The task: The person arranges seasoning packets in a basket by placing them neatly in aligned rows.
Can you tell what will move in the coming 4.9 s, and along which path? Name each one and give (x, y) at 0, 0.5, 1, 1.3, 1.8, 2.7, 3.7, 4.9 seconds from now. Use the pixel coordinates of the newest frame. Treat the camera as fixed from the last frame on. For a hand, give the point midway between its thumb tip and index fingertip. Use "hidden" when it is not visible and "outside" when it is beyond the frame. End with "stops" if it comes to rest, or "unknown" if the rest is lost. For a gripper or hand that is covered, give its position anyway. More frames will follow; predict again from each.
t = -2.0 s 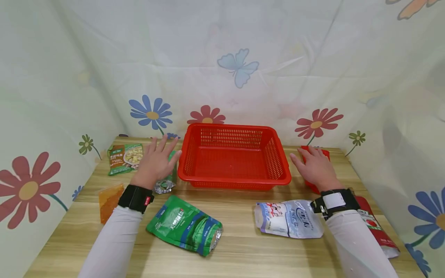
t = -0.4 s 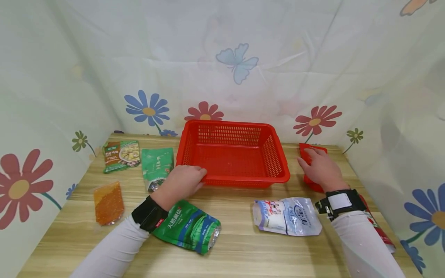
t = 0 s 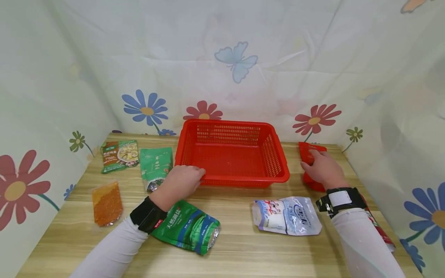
red pouch of dried chilies: (314, 165) (314, 165) (314, 165) (314, 165) (314, 164) (315, 164) (307, 156) (279, 143)
right hand: (306, 158) (313, 160) (316, 165) (314, 168) (311, 171) (312, 171) (310, 165) (288, 154)

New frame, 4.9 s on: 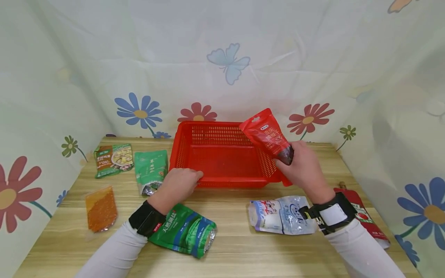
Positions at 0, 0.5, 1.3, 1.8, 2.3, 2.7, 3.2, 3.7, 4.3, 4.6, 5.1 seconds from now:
red pouch of dried chilies: (273, 143) (262, 148) (245, 156) (238, 159) (233, 158) (231, 157) (227, 156) (225, 157) (223, 157) stops
left hand: (202, 182) (202, 182) (203, 182) (208, 182) (223, 177) (231, 170) (236, 163) (236, 160) (235, 160) stops
right hand: (282, 154) (271, 160) (255, 168) (250, 171) (247, 171) (244, 169) (241, 170) (238, 170) (237, 172) stops

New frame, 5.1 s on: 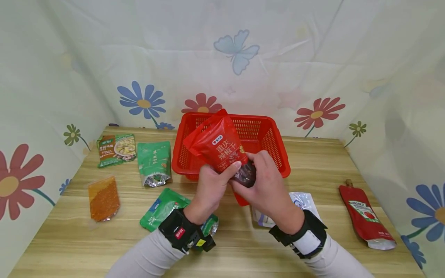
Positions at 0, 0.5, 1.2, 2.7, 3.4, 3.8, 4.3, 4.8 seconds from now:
red pouch of dried chilies: (226, 153) (228, 156) (243, 166) (245, 162) (253, 157) (256, 150) (259, 140) (262, 124)
left hand: (237, 154) (237, 155) (249, 164) (249, 166) (248, 173) (238, 174) (220, 172) (210, 175)
right hand: (240, 169) (248, 158) (246, 158) (245, 152) (251, 146) (255, 139) (257, 130) (262, 115)

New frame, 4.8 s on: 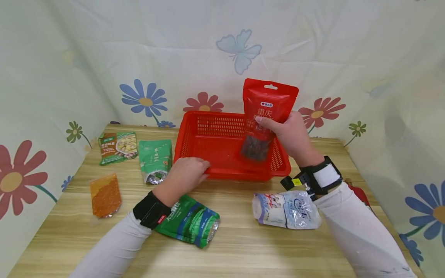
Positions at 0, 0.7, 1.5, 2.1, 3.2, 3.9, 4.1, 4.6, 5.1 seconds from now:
red pouch of dried chilies: (264, 123) (264, 123) (263, 128) (265, 131) stops
right hand: (264, 114) (266, 117) (267, 120) (270, 127) (269, 131) (269, 133) (269, 134) (273, 138) (275, 147)

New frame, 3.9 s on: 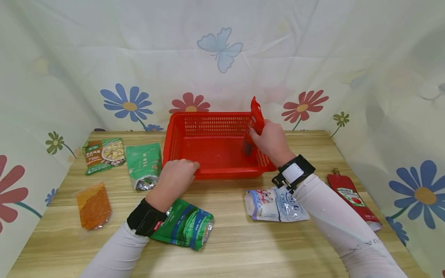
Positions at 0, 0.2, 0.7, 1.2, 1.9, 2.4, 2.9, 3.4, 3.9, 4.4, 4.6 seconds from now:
right hand: (256, 130) (256, 131) (260, 134) (263, 144) (257, 184) (261, 202) stops

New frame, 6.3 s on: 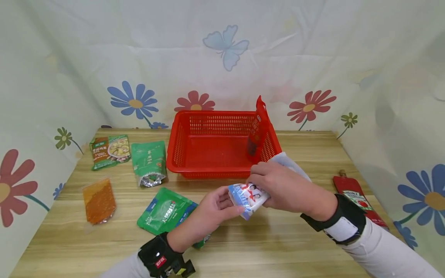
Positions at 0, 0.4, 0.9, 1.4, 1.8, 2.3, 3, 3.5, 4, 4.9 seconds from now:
white and blue salt pouch: (268, 186) (265, 185) (264, 185) (260, 181) (249, 170) (245, 161) (248, 164) (241, 161) (235, 142) (222, 130)
left hand: (245, 195) (248, 189) (248, 189) (243, 186) (233, 179) (228, 175) (232, 178) (229, 178) (216, 168) (204, 173)
right hand: (255, 196) (252, 195) (250, 197) (247, 186) (254, 177) (261, 161) (257, 150) (249, 145) (241, 127) (223, 119)

